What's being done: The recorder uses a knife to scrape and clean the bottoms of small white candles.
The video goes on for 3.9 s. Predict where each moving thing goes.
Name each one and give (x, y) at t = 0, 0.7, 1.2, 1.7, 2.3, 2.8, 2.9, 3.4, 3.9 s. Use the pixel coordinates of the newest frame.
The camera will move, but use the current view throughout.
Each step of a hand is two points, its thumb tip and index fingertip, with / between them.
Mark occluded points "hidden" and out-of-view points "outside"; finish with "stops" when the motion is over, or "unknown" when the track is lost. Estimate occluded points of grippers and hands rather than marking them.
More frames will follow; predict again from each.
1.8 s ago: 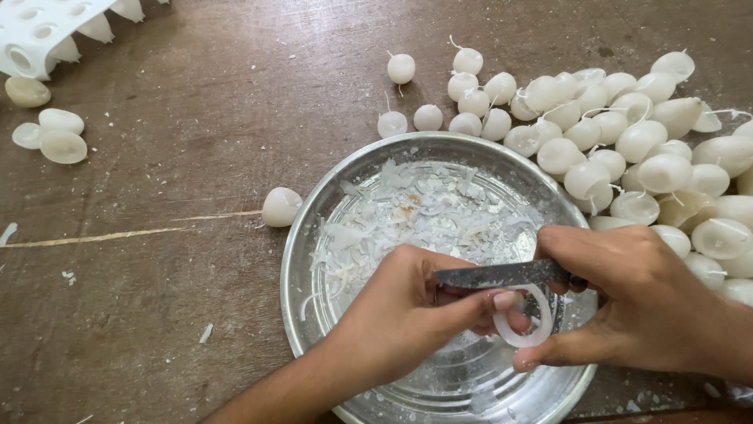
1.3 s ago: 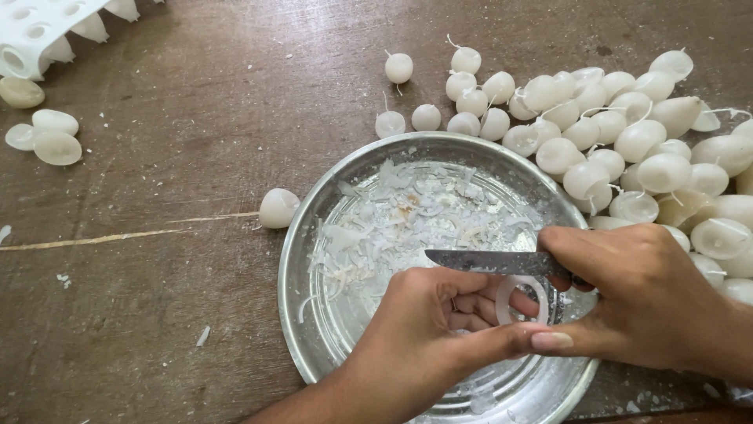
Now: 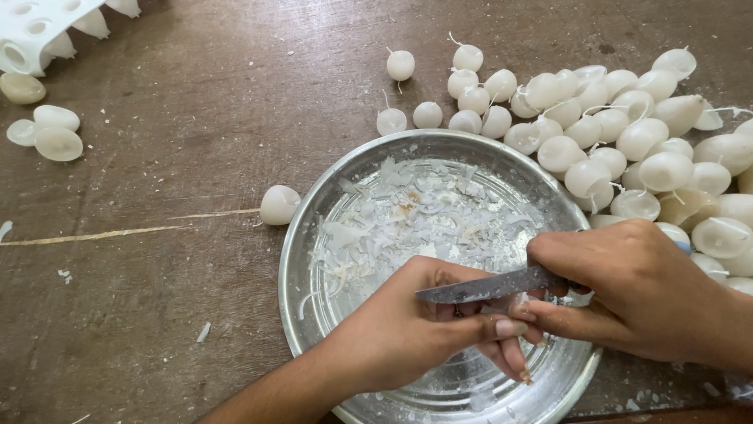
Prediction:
small knife with dark handle: (512, 284) (518, 254) (522, 258) (527, 266) (531, 280) (531, 275) (531, 275) (541, 277) (536, 284)
white wax ring: (518, 306) (506, 280) (507, 280) (507, 285) (539, 299) (534, 293) (534, 293) (541, 298) (549, 301)
left hand: (513, 326)/(530, 328) (492, 288)/(505, 280) (491, 283)/(510, 281) (485, 288)/(502, 278) (492, 293)/(507, 297) (495, 293)/(512, 288) (495, 290)/(511, 287) (492, 293)/(511, 293) (510, 303)/(517, 301)
right hand: (522, 316)/(546, 285) (526, 297)/(525, 284) (526, 291)/(524, 283) (531, 297)/(522, 286) (536, 324)/(543, 296) (537, 311)/(532, 293) (539, 308)/(529, 277) (538, 328)/(537, 283) (541, 331)/(546, 296)

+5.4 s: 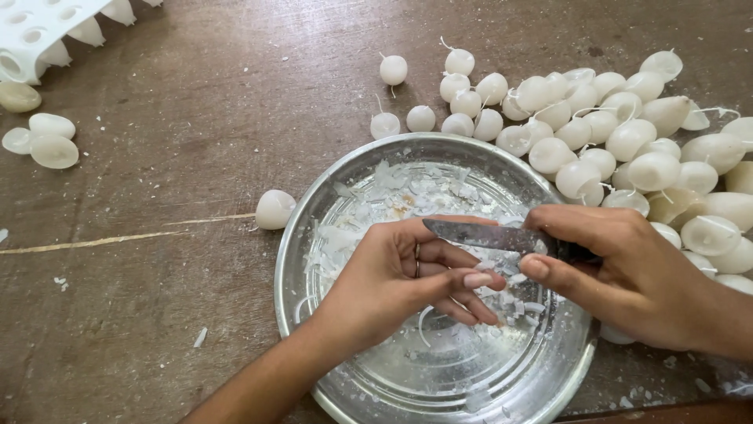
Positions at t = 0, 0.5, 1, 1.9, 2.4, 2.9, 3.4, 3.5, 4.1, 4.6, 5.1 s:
small knife with dark handle: (512, 239) (497, 275) (494, 276) (501, 254) (500, 278) (509, 232) (500, 245) (498, 252) (507, 235) (497, 274) (498, 270)
white wax ring: (486, 269) (505, 295) (512, 296) (506, 281) (503, 293) hidden hidden hidden hidden hidden hidden
small white wax scrap: hidden hidden hidden hidden hidden hidden hidden hidden hidden (493, 295) (514, 290)
left hand: (476, 272)/(490, 246) (497, 307)/(471, 184) (495, 306)/(484, 206) (490, 296)/(495, 280) (495, 305)/(492, 288) (475, 287)/(464, 269) (469, 283)/(459, 275) (468, 282)/(460, 272) (469, 284)/(459, 273) (479, 299)/(471, 280) (483, 302)/(476, 285)
right hand: (529, 258)/(540, 262) (512, 314)/(523, 304) (515, 295)/(517, 309) (517, 291)/(508, 295) (513, 302)/(507, 319) (525, 260)/(554, 285) (534, 244)/(558, 283) (521, 248)/(553, 286) (516, 271)/(518, 259) (510, 311)/(525, 291) (518, 314)/(522, 282)

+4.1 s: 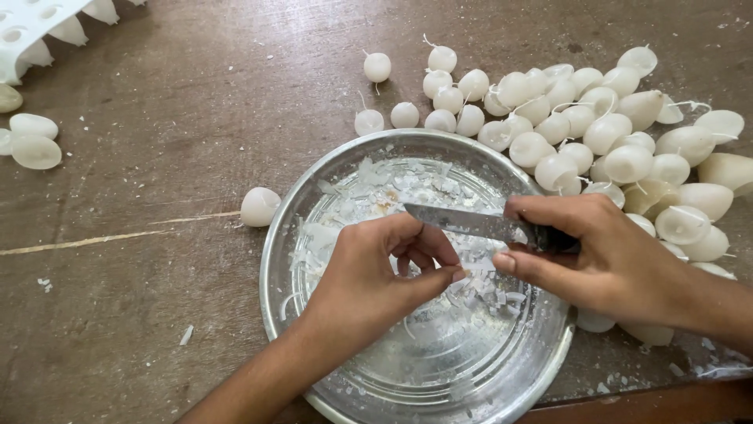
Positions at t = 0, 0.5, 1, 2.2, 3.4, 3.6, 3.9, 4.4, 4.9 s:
small knife with dark handle: (492, 227) (484, 266) (485, 263) (496, 259) (502, 249) (501, 247) (491, 259) (484, 260) (480, 247)
small white wax scrap: hidden (479, 285) (500, 281) (508, 280) (510, 271) (510, 267) (502, 275) hidden hidden
left hand: (456, 276)/(446, 265) (465, 289)/(457, 271) (468, 292)/(462, 275) (471, 281)/(485, 273) (484, 275)/(497, 286) (480, 275)/(497, 284) (506, 295)/(506, 285) (492, 284)/(480, 275) (328, 258)/(320, 232)
right hand: (500, 261)/(504, 251) (496, 301)/(511, 282) (504, 304)/(509, 274) (500, 307)/(508, 277) (501, 292)/(520, 261) (501, 283)/(520, 260) (501, 283)/(509, 250) (490, 284)/(505, 248) (486, 274)/(500, 245)

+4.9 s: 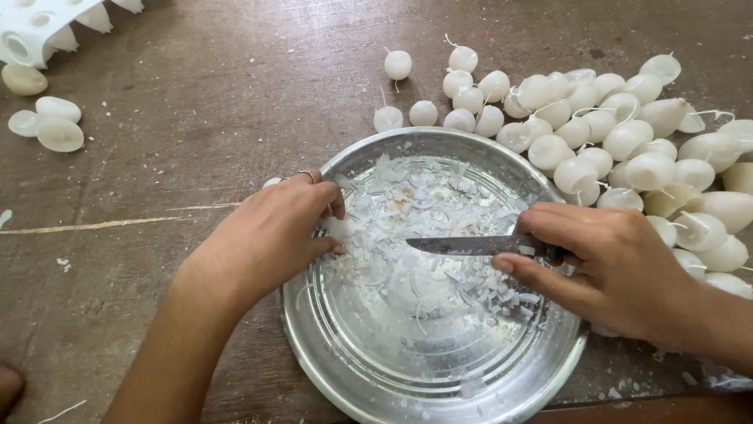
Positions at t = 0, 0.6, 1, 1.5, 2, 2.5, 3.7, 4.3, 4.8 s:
small knife with dark handle: (497, 245) (512, 231) (515, 262) (511, 286) (521, 260) (522, 257) (521, 263) (518, 262) (523, 240)
broad translucent wax flake: (338, 231) (453, 257) (515, 292) (511, 303) (520, 289) (533, 280) (536, 286) (522, 280) (523, 266)
left hand: (345, 249)/(338, 223) (450, 257)/(453, 241) (488, 280)/(501, 264) (491, 278)/(507, 265) (491, 277)/(501, 258) (505, 279)/(511, 274) (511, 283)/(518, 274) (500, 280)/(513, 263) (498, 276)/(509, 263)
right hand: (503, 272)/(517, 244) (512, 285)/(525, 236) (521, 327)/(535, 271) (524, 316)/(551, 295) (531, 348)/(536, 254) (520, 316)/(541, 268) (521, 314)/(526, 262) (512, 300)/(528, 264) (517, 301)/(523, 242)

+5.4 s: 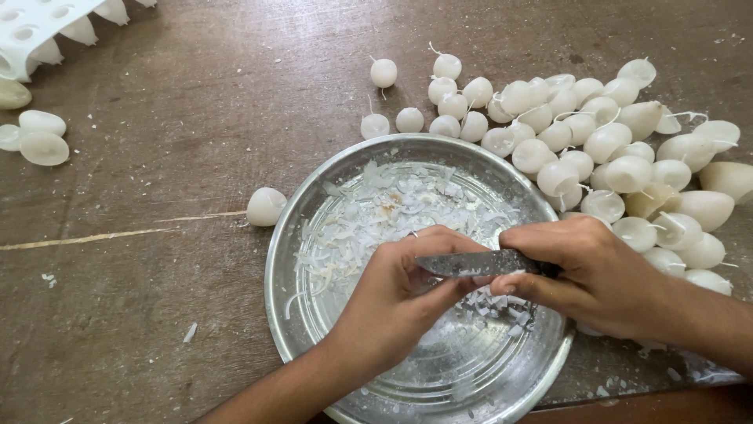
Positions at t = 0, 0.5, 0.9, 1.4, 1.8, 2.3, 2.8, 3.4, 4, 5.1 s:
small knife with dark handle: (497, 263) (497, 251) (496, 258) (488, 243) (486, 246) (481, 254) (479, 246) (483, 239) (485, 261) (491, 270)
left hand: (480, 283)/(495, 271) (483, 282)/(492, 271) (475, 281)/(482, 266) (446, 288)/(480, 265) (444, 289)/(476, 270) (431, 274)/(468, 249) (367, 210)/(360, 200) (360, 273)/(375, 257) (461, 289)/(474, 261) (478, 294)/(481, 282)
right hand: (498, 290)/(510, 288) (495, 302)/(505, 272) (494, 292)/(506, 286) (488, 271)/(495, 255) (491, 273)/(504, 250) (489, 280)/(501, 261) (493, 264)/(502, 255) (495, 261)/(499, 244) (489, 302)/(515, 253) (496, 291)/(520, 272)

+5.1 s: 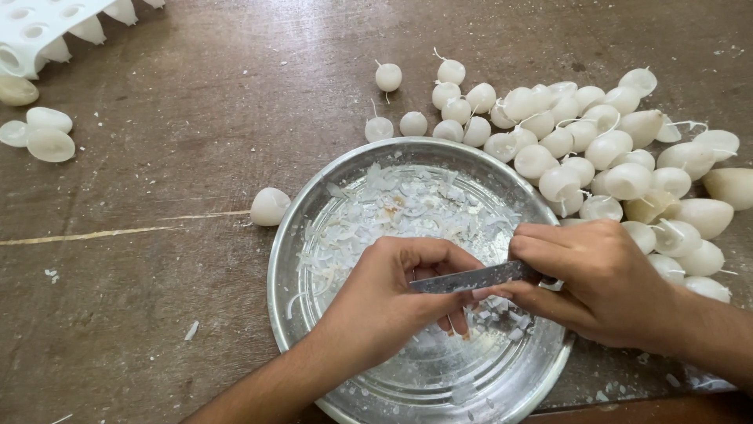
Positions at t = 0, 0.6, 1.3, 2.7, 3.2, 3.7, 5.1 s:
thin wax shaving: (488, 290) (488, 287) (492, 285) (501, 288) (490, 295) (507, 288) hidden
left hand: (481, 298)/(484, 286) (477, 296)/(490, 287) (466, 292)/(494, 282) (477, 293)/(490, 279) (478, 298)/(495, 283) (478, 294)/(488, 277) (373, 216)/(365, 206)
right hand: (499, 296)/(523, 277) (495, 294)/(522, 275) (495, 293)/(520, 274) (495, 304)/(532, 270) (498, 305)/(521, 283) (501, 321)/(530, 271) (498, 293)/(512, 263)

